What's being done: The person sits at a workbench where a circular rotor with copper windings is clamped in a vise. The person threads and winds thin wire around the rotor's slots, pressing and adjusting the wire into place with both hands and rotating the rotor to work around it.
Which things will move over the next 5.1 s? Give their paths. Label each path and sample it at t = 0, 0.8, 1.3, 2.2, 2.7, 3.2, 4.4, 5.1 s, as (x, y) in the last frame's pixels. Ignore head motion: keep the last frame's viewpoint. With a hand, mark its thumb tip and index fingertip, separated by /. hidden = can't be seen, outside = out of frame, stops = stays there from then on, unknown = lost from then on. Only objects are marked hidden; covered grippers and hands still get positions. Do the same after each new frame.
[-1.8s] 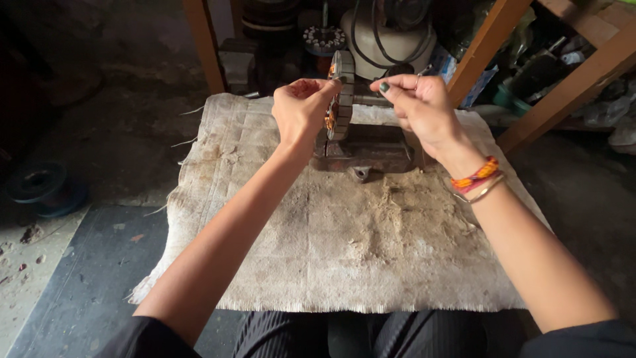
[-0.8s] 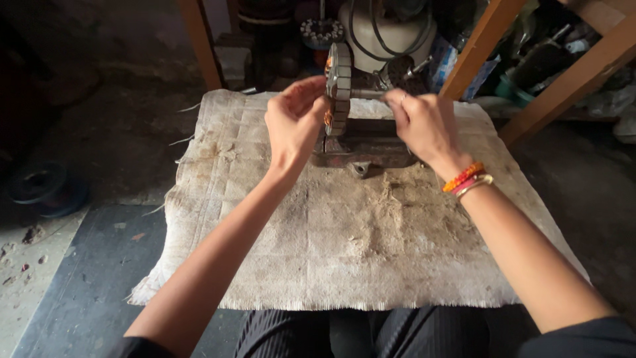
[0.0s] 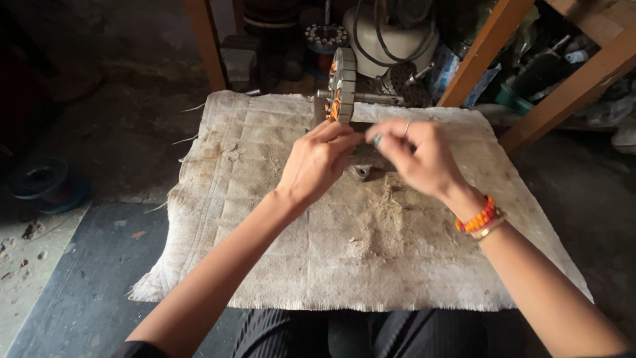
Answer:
thin copper wire: (362, 137) (322, 101) (318, 112) (355, 113) (355, 168) (347, 171) (335, 176) (335, 169)
left hand: (350, 144)/(362, 135) (312, 107)/(321, 98) (308, 96)/(315, 89) (318, 103)/(316, 101) (353, 168)/(350, 163) (345, 179)/(344, 177) (340, 184)/(341, 177) (336, 176)/(334, 174)
right hand: (377, 142)/(366, 137) (369, 116)/(360, 103) (348, 133)/(331, 130) (391, 126)/(379, 120) (360, 184)/(355, 172) (359, 116)/(366, 84) (339, 147)/(352, 124) (343, 146)/(352, 115)

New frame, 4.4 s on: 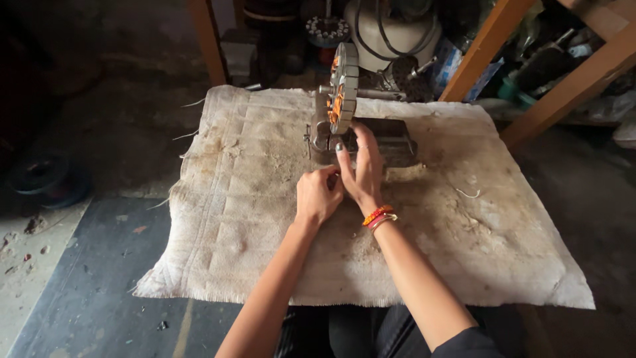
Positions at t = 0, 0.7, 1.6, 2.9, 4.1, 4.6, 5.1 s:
thin copper wire: (336, 171) (336, 164) (339, 173) hidden hidden hidden (355, 158)
left hand: (341, 179)/(342, 172) (337, 171)/(335, 169) (342, 180)/(341, 175) (348, 190)/(337, 191) (346, 190)/(332, 190) (349, 190)/(334, 189) (347, 169)/(349, 162)
right hand: (340, 142)/(353, 119) (344, 141)/(353, 110) (353, 141)/(362, 113) (330, 118)/(359, 96) (334, 118)/(356, 94) (334, 130)/(364, 103) (378, 140)/(369, 124)

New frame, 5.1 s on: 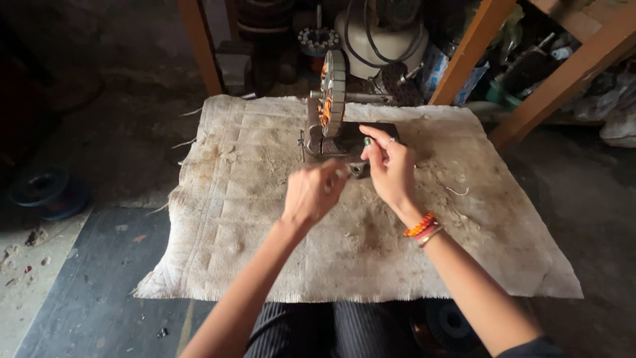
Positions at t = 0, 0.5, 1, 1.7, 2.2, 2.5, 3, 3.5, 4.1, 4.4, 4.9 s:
thin copper wire: (350, 162) (360, 119) (340, 119) (309, 102) (314, 98) (351, 87) (354, 82) (351, 129) (357, 129) (340, 113) (311, 99)
left hand: (342, 173)/(344, 167) (339, 118)/(346, 114) (324, 130)/(335, 126) (292, 104)/(296, 100) (295, 94)/(296, 94) (307, 91)/(310, 89) (310, 86)/(312, 78) (309, 103)/(313, 83) (340, 144)/(352, 133) (323, 115)/(329, 113) (291, 105)/(300, 100)
right hand: (371, 144)/(362, 129) (379, 129)/(363, 117) (359, 129)/(345, 121) (359, 106)/(352, 99) (356, 113)/(356, 113) (373, 85)/(365, 90) (381, 75)/(376, 75) (378, 141)/(376, 151) (393, 128)/(370, 106) (363, 119)/(354, 114) (360, 106)/(359, 108)

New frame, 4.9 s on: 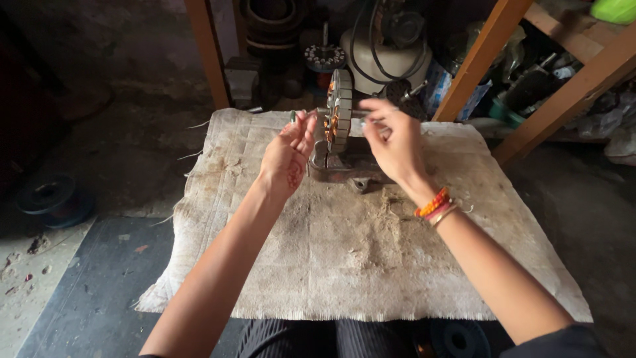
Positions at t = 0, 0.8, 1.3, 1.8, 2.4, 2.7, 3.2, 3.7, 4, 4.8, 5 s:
thin copper wire: (316, 113) (358, 95) (361, 102) (360, 160) (351, 136) (324, 115) (328, 118) (357, 98) (359, 108) (352, 169) (360, 147)
left hand: (296, 119)/(305, 114) (328, 103)/(321, 101) (323, 107)/(321, 104) (348, 156)/(359, 133) (339, 146)/(344, 136) (313, 117)/(320, 114) (312, 110)/(315, 108) (330, 96)/(323, 100) (322, 114)/(322, 103) (350, 169)/(359, 149) (339, 162)/(355, 150)
right hand: (364, 121)/(363, 123) (379, 100)/(369, 93) (385, 107)/(376, 100) (378, 171)/(365, 164) (364, 147)/(355, 135) (366, 124)/(360, 118) (350, 139)/(343, 142) (377, 106)/(367, 114) (382, 114)/(372, 109) (371, 184)/(363, 175) (380, 148)/(367, 143)

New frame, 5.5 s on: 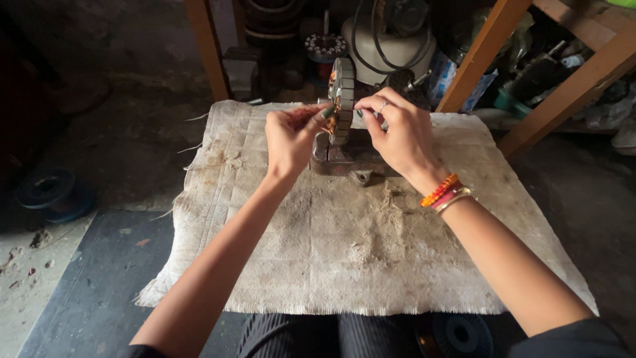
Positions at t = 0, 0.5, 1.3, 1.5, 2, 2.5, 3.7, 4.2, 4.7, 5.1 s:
thin copper wire: (344, 108) (325, 105) (357, 89) (359, 100) (355, 160) (355, 143) (324, 106) (332, 102) (357, 107) (352, 164)
left hand: (325, 115)/(329, 106) (313, 110)/(320, 104) (324, 96)/(324, 100) (323, 101)/(322, 107) (339, 149)/(357, 129) (341, 164)/(349, 153) (311, 114)/(317, 106) (313, 100)/(316, 98) (323, 108)/(322, 103) (334, 143)/(347, 116)
right hand: (363, 112)/(359, 105) (364, 115)/(359, 107) (381, 90)/(371, 90) (386, 111)/(376, 101) (376, 168)/(363, 168) (384, 134)/(368, 121) (364, 120)/(359, 109) (360, 111)/(350, 122) (390, 117)/(374, 110) (379, 171)/(360, 168)

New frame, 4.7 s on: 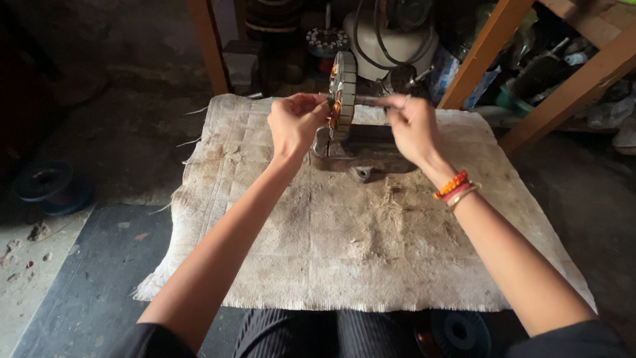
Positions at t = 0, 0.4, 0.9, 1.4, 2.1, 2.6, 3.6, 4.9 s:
thin copper wire: (358, 102) (352, 160) (355, 126) (335, 103) (330, 101) (358, 84) (362, 138) (320, 119)
left hand: (324, 103)/(323, 98) (335, 139)/(347, 111) (348, 151)/(358, 137) (321, 107)/(328, 102) (307, 92)/(316, 91) (310, 89)/(314, 94) (346, 149)/(357, 133) (311, 97)/(310, 97)
right hand: (391, 113)/(375, 106) (379, 168)/(360, 165) (367, 140)/(352, 124) (364, 109)/(361, 103) (353, 109)/(341, 114) (380, 88)/(372, 85) (381, 150)/(365, 143) (330, 141)/(340, 174)

